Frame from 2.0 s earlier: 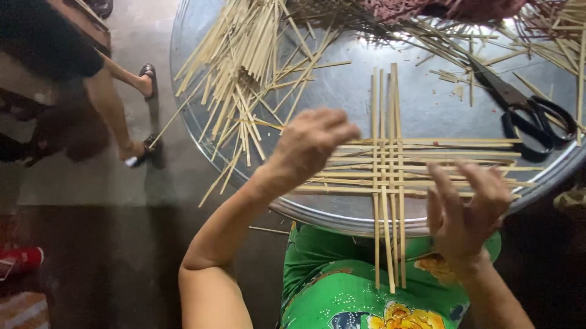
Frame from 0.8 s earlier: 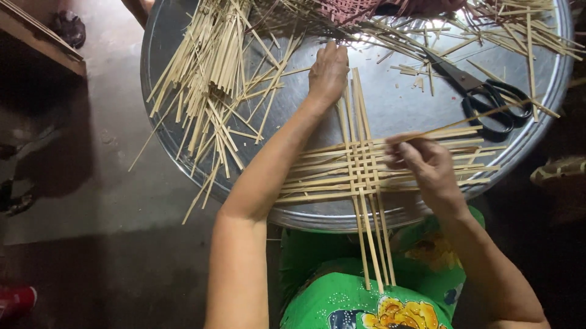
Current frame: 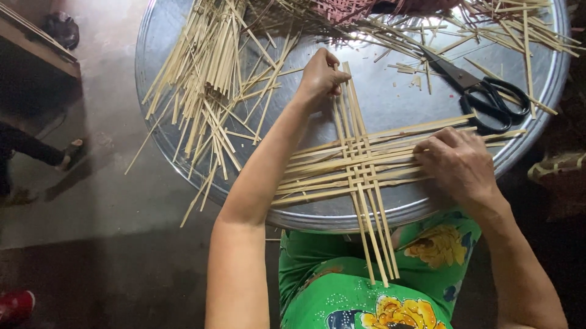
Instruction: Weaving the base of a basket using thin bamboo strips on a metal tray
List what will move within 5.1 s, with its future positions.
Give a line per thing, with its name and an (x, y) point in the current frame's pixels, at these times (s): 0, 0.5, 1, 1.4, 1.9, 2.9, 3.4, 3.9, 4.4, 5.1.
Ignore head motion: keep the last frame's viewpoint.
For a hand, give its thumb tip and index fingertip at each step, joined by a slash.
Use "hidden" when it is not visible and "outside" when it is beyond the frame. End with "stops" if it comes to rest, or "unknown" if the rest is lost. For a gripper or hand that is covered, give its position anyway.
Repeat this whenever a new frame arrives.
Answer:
thin bamboo strip: (418, 151) (419, 152) (456, 72) (406, 60) (370, 62) (358, 104) (354, 110) (356, 122) (357, 129) (357, 132)
left hand: (349, 75)/(336, 64) (349, 86)/(338, 68) (348, 82)/(343, 66) (343, 74)/(346, 61) (345, 73)/(351, 57) (360, 153)/(340, 111) (362, 155)/(331, 112) (362, 156)/(331, 127) (360, 156)/(334, 138) (361, 159)/(336, 138)
right hand: (416, 159)/(422, 150) (422, 153)/(427, 146) (486, 90)/(486, 83) (423, 72)/(422, 70) (387, 65)/(376, 66) (352, 142)/(361, 100) (355, 142)/(358, 110) (356, 143)/(364, 122) (357, 141)/(368, 131) (355, 143)/(371, 128)

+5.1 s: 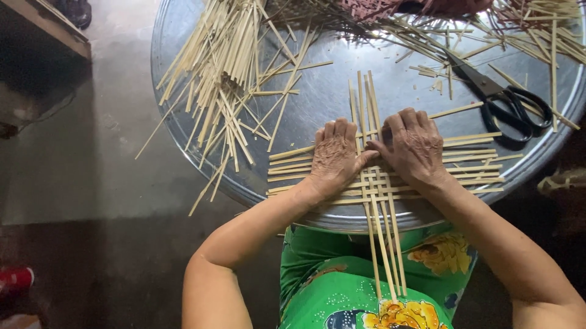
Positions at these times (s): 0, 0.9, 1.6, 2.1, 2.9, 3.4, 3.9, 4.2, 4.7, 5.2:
left hand: (378, 160)/(354, 137) (376, 158)/(359, 136) (376, 157)/(359, 137) (377, 157)/(360, 136) (378, 157)/(360, 138) (376, 157)/(360, 138) (374, 156)/(361, 138) (305, 157)/(299, 153) (303, 160)/(294, 156) (302, 159)/(289, 158)
right hand: (372, 143)/(390, 129) (371, 142)/(392, 132) (372, 144)/(392, 129) (371, 143)/(388, 130) (372, 142)/(388, 127) (371, 142)/(386, 130) (371, 142)/(383, 132) (373, 141)/(379, 134) (359, 159)/(379, 138) (359, 160)/(378, 138)

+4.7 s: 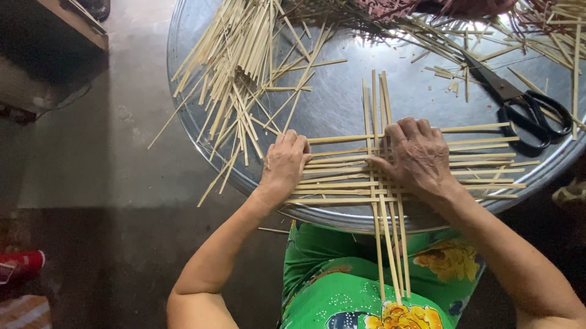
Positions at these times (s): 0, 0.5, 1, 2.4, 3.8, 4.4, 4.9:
left hand: (312, 157)/(304, 153) (311, 156)/(298, 154) (310, 153)/(299, 154) (305, 154)/(298, 154) (364, 160)/(369, 135) (364, 163)/(366, 143) (362, 164)/(366, 153)

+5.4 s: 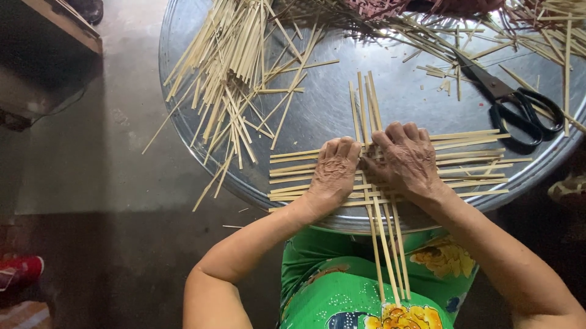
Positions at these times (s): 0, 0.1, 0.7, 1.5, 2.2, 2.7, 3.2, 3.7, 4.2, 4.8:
black-handled scissors: (507, 97) (507, 97) (507, 97) (507, 97) (507, 97) (507, 97) (507, 97) (507, 97) (507, 97) (520, 63)
left hand: (356, 164)/(359, 155) (357, 164)/(358, 154) (359, 163)/(358, 151) (356, 161)/(356, 154) (358, 159)/(367, 152) (357, 160)/(369, 150) (353, 161)/(367, 146) (352, 162)/(366, 148) (366, 161)/(379, 150) (388, 281)/(412, 251)
right hand: (364, 161)/(379, 145) (364, 161)/(379, 145) (391, 142)/(396, 140) (388, 151)/(388, 145) (381, 155)/(384, 147) (382, 155)/(384, 148) (386, 155)/(393, 139) (388, 156)/(394, 145) (470, 117)/(479, 98) (506, 81)/(512, 66)

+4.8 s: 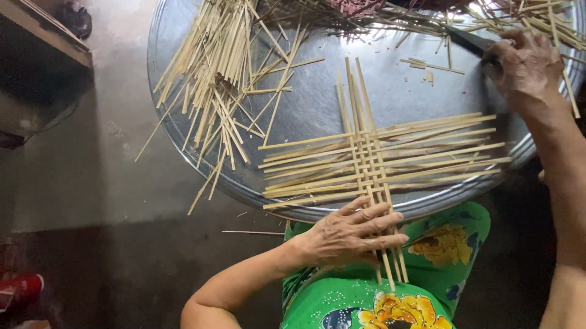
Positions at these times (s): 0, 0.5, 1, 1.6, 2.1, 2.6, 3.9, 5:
woven bamboo lattice: (369, 164) (372, 164) (372, 128) (369, 125) (366, 121) (384, 126) (368, 142) (361, 141)
thin bamboo strip: (369, 132) (378, 131) (387, 100) (381, 97) (379, 94) (390, 88) (334, 145) (333, 147)
black-handled scissors: (494, 50) (505, 56) stops
left hand: (383, 270)/(404, 238) (411, 240)/(409, 231) (384, 193)/(404, 179) (348, 155)/(354, 140) (349, 93)/(343, 88) (357, 87)/(350, 95) (356, 170)/(350, 133) (358, 178)/(347, 136)
right hand: (485, 70)/(490, 55) (417, 167)/(410, 145) (417, 158)/(412, 130) (377, 193)/(381, 165) (385, 185)/(385, 167) (427, 195)/(430, 189) (393, 159)/(393, 129) (372, 156)/(376, 121)

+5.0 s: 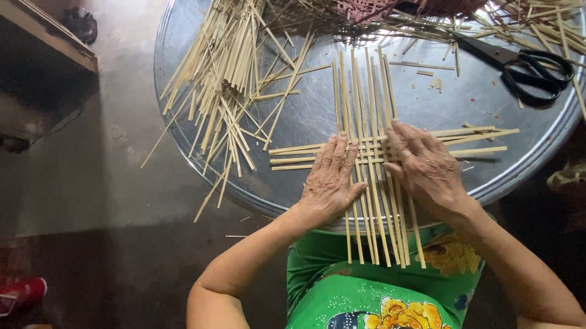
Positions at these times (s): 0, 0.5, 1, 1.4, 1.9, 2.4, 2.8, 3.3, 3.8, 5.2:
thin bamboo strip: hidden hidden hidden hidden hidden (260, 95) (333, 100) (442, 129) (414, 127) (372, 135)
left hand: (367, 187)/(357, 144) (369, 186)/(356, 144) (294, 133)/(293, 133) (236, 88)/(226, 79) (227, 97)/(225, 93) (264, 167)/(268, 160) (322, 211)/(324, 207) (347, 215)/(353, 213) (318, 75)/(330, 72) (335, 83)/(324, 58)
right hand: (383, 165)/(386, 130) (380, 169)/(385, 135) (354, 178)/(343, 154) (357, 177)/(351, 152) (417, 150)/(400, 122) (429, 157)/(405, 126) (387, 163)/(372, 145) (412, 142)/(398, 147) (414, 135)/(395, 141) (379, 155)/(378, 168)

